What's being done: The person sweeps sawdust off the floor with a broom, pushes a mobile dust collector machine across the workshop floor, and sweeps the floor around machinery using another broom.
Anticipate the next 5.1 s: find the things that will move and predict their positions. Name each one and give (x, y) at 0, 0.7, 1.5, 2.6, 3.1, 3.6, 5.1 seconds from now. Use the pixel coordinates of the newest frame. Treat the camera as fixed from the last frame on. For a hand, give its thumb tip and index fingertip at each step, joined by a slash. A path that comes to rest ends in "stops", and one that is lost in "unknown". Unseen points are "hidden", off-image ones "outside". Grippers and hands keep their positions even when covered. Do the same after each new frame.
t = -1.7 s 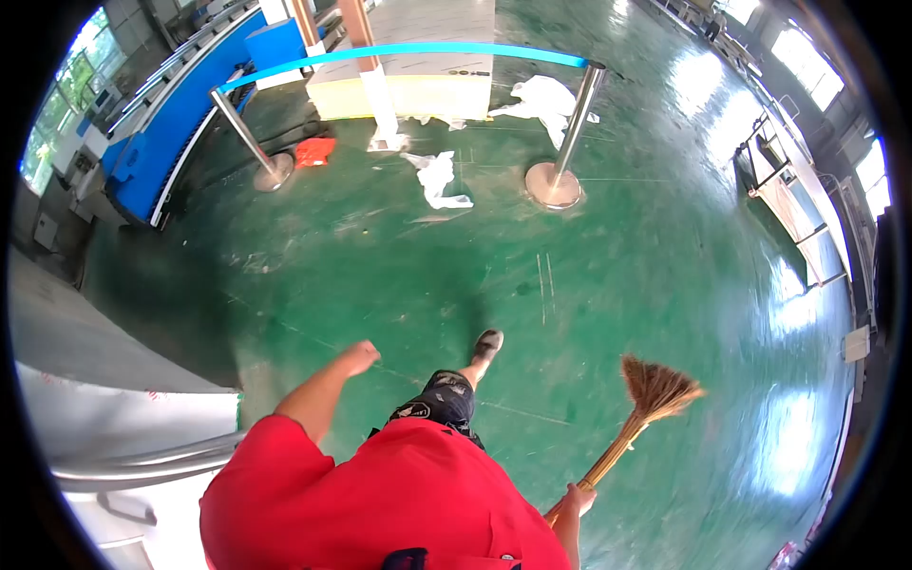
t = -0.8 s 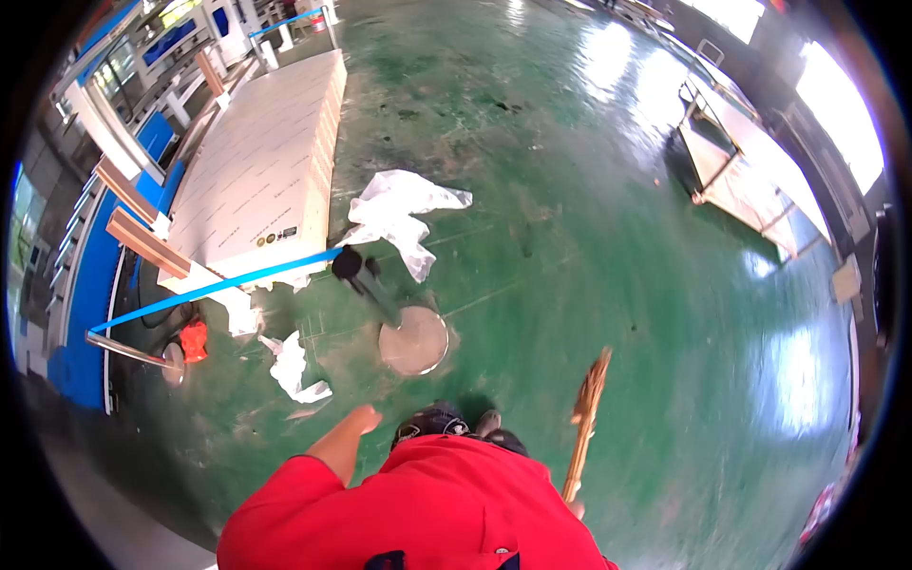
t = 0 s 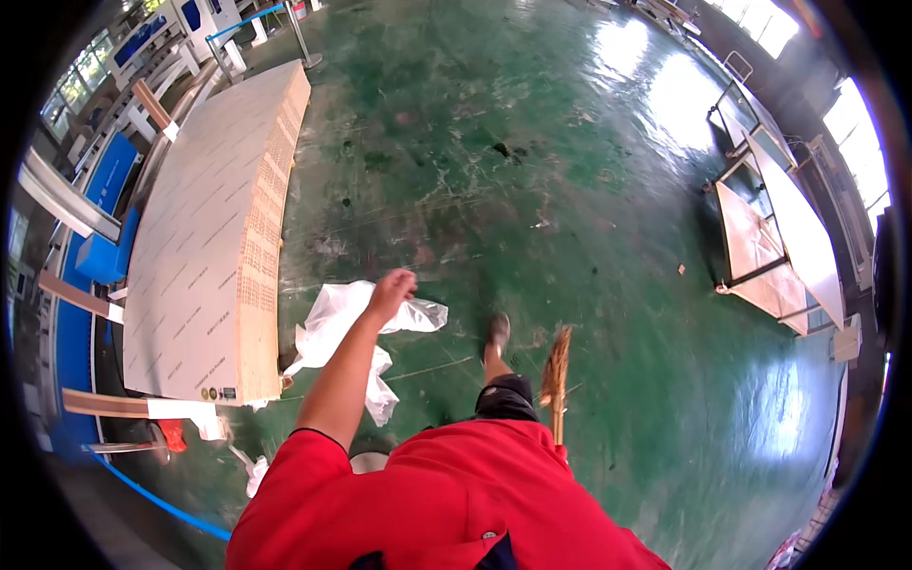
straw broom: (559, 388) (502, 67) (420, 17) outside outside outside outside
left hand: (410, 283)/(412, 285) (380, 217)/(382, 224) (351, 74)/(351, 78) (319, 13)/(319, 15) outside (292, 0)/(292, 2) outside/(262, 1)
right hand: (559, 461)/(563, 464) (526, 114)/(531, 114) (433, 27)/(435, 27) outside outside outside outside

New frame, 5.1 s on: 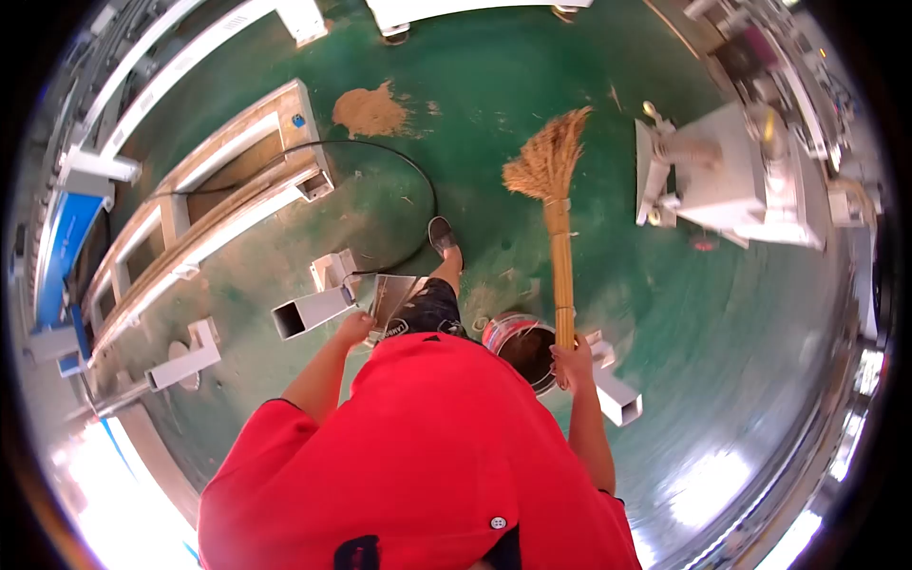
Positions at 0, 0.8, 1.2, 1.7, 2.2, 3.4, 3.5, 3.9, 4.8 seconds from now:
straw broom: (557, 221) (331, 55) (400, 62) (492, 73) (383, 36) (606, 125) (623, 129) (641, 120) (557, 99)
left hand: (372, 322)/(370, 324) (399, 291)/(408, 294) (361, 218)/(369, 225) (297, 156)/(302, 164) (294, 177)/(296, 186) (446, 80)/(442, 89) (449, 82)/(445, 91) (453, 87)/(450, 96) (387, 139)/(387, 149)
right hand: (556, 348)/(563, 340) (352, 65)/(363, 68) (431, 68)/(442, 73) (516, 91)/(532, 101) (408, 49)/(416, 53) (632, 155)/(633, 158) (648, 161)/(650, 165) (657, 150)/(664, 155) (580, 119)/(591, 125)

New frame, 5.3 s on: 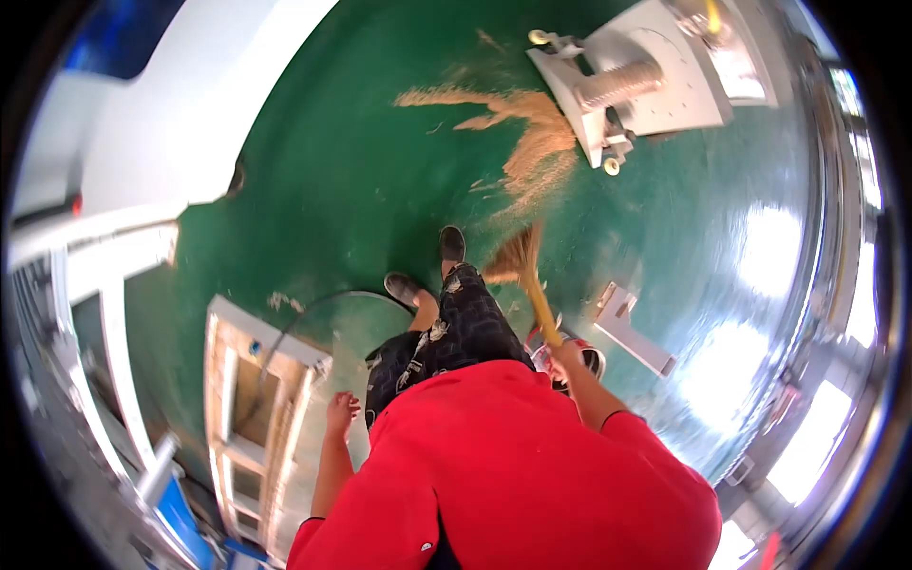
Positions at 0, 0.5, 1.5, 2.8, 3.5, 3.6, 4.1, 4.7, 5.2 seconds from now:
straw broom: (532, 282) (552, 238) (614, 122) (588, 86) (556, 164) (584, 136) (617, 114) (602, 104) (587, 99)
grey wheeled dust collector with hoses: (663, 71) (663, 71) (663, 71) (663, 71) (663, 71) (663, 71) (663, 71) (675, 55) (691, 71)
left hand: (349, 393)/(352, 393) (311, 274)/(312, 275) (405, 103)/(398, 110) (371, 36)/(365, 47) outside (677, 8)/outside (673, 11)/(676, 1) (675, 17)/(675, 9) (680, 17)/(680, 11)
right hand: (547, 341)/(558, 350) (538, 260)/(537, 268) (598, 138)/(593, 149) (613, 135)/(620, 137) (528, 146)/(528, 153) (560, 115)/(558, 119) (584, 91)/(578, 102) (581, 77)/(571, 82) (565, 50)/(556, 57)

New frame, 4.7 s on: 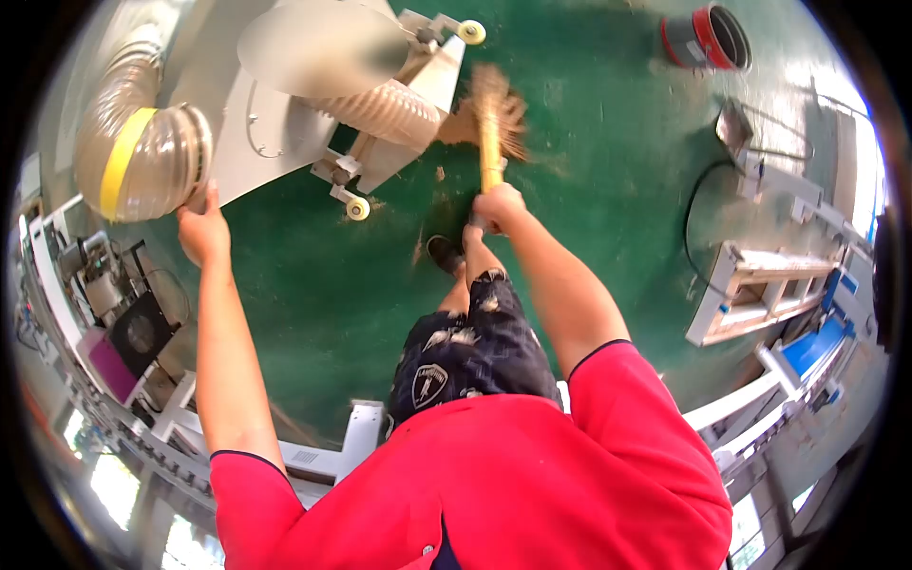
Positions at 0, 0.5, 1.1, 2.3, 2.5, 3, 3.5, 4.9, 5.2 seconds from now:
straw broom: (490, 142) (512, 176) (494, 233) (425, 168) (453, 188) (410, 154) (391, 127) (420, 196) (431, 237)
grey wheeled dust collector with hoses: (264, 100) (250, 56) (244, 64) (236, 69) (228, 63) (214, 58) (197, 63) (208, 41) (210, 42)
left hand: (213, 183)/(194, 196) (195, 172)/(179, 178) (200, 168)/(180, 179) (183, 151)/(166, 164) (175, 150)/(158, 164) (161, 141)/(145, 157) (150, 133)/(138, 152) (144, 128)/(128, 132) (156, 131)/(138, 133)
right hand: (489, 204)/(497, 206) (484, 259)/(495, 255) (493, 330)/(497, 328) (454, 238)/(460, 233) (478, 265)/(484, 261) (439, 225)/(445, 221) (420, 196)/(428, 195) (412, 272)/(423, 271) (417, 332)/(427, 328)

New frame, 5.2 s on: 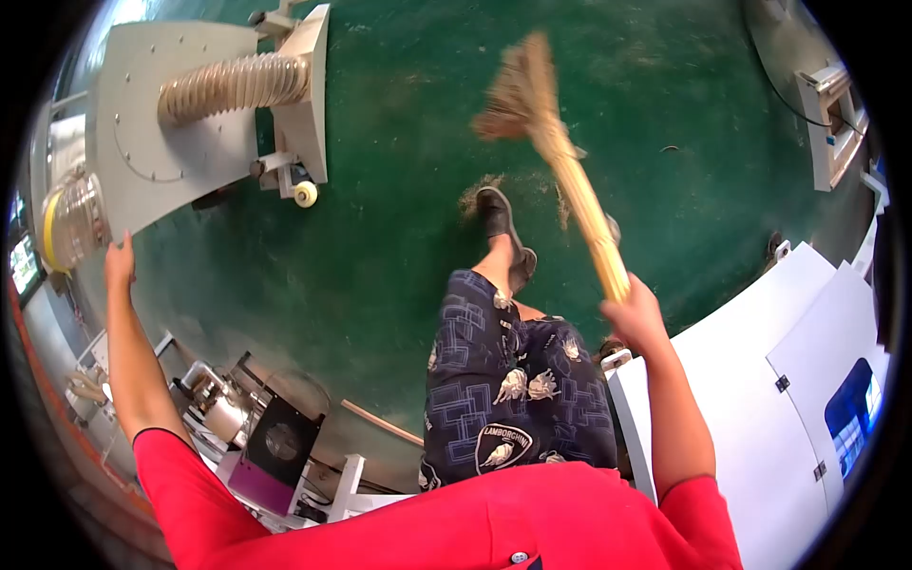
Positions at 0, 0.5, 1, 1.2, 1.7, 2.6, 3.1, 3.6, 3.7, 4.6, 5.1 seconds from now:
straw broom: (559, 154) (535, 218) (409, 159) (508, 236) (429, 175) (730, 151) (662, 27) (840, 126) (841, 105) hidden hidden
left hand: (128, 228)/(116, 245) (124, 247)/(114, 253) (125, 257)/(117, 255) (125, 257)/(117, 255) (121, 257)/(117, 255) (385, 436)/(383, 434) (433, 406)/(431, 401) (517, 7)/(514, 30) outside/(547, 16) unknown
right hand: (610, 306)/(619, 292) (546, 324)/(555, 324) (435, 299)/(454, 286) (485, 378)/(505, 371) (429, 316)/(447, 307) (701, 225)/(709, 224) (707, 172)/(697, 152) (830, 168)/(832, 171) (839, 152)/(839, 150) unknown

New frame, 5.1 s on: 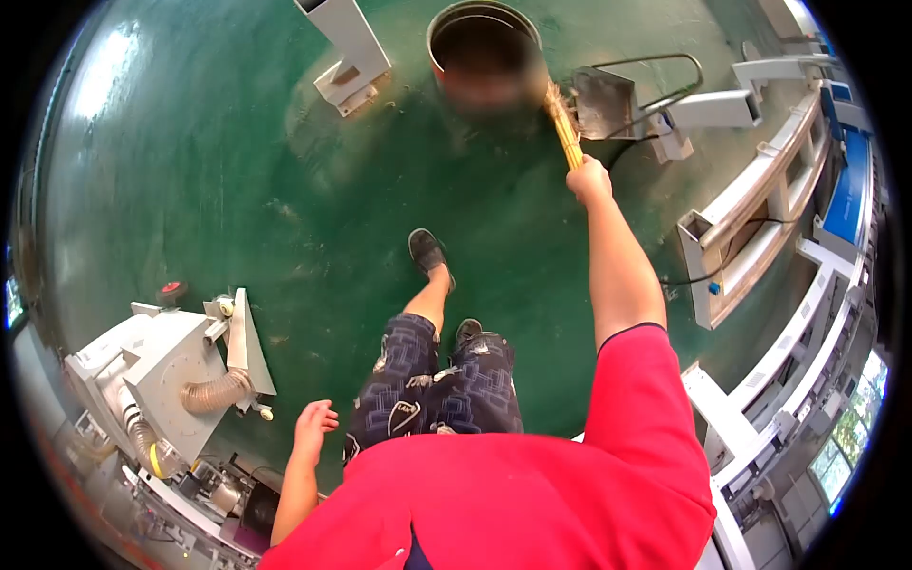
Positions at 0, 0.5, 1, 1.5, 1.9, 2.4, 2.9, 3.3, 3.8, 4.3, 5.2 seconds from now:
straw broom: (564, 128) (433, 144) (380, 165) (348, 171) (347, 255) (296, 336) (234, 374) (271, 203) (221, 322) (252, 153) (213, 257)
left hand: (324, 409)/(331, 406) (346, 400)/(353, 398) (414, 455)/(420, 453) (411, 467)/(417, 463) (356, 484)/(363, 480) (382, 501)/(389, 497) (362, 503)/(368, 498) (331, 487)/(338, 482) (289, 465)/(297, 460) (265, 444)/(273, 440) (230, 424)/(237, 421)
right hand: (573, 179)/(578, 169) (484, 248)/(494, 210) (436, 217)/(436, 187) (407, 201)/(406, 185) (413, 329)/(412, 286) (331, 376)/(330, 365) (273, 396)/(269, 374) (301, 239)/(300, 224) (255, 346)/(256, 318) (289, 128)/(282, 120) (186, 242)/(190, 238)

